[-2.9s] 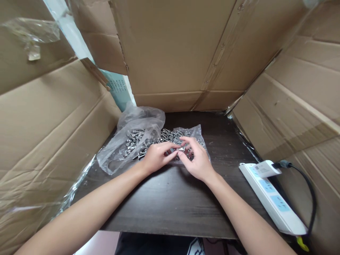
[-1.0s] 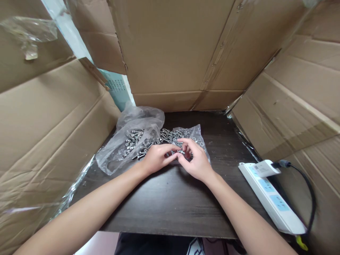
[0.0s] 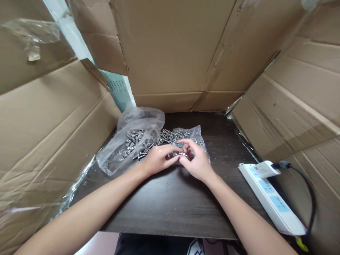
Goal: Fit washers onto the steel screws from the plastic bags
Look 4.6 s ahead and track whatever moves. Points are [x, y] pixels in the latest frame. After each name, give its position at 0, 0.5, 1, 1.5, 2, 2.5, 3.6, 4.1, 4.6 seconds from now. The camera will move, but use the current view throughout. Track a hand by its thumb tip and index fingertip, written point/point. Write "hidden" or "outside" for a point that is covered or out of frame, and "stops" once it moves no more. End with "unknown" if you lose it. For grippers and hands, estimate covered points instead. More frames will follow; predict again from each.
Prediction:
right hand: [181, 156]/[178, 144] [181, 150]/[177, 144] [180, 151]/[177, 144] [181, 150]/[178, 143] [178, 151]/[177, 143] [180, 153]/[176, 144] [181, 151]/[176, 144] stops

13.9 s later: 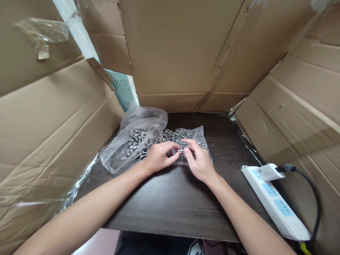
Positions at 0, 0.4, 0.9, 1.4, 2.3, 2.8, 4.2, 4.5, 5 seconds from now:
right hand: [185, 150]/[181, 142] [181, 155]/[179, 144] [180, 154]/[179, 145] [185, 153]/[181, 142] [189, 151]/[185, 140] [190, 151]/[185, 140] [188, 152]/[191, 156] [186, 153]/[189, 151] [182, 152]/[182, 143]

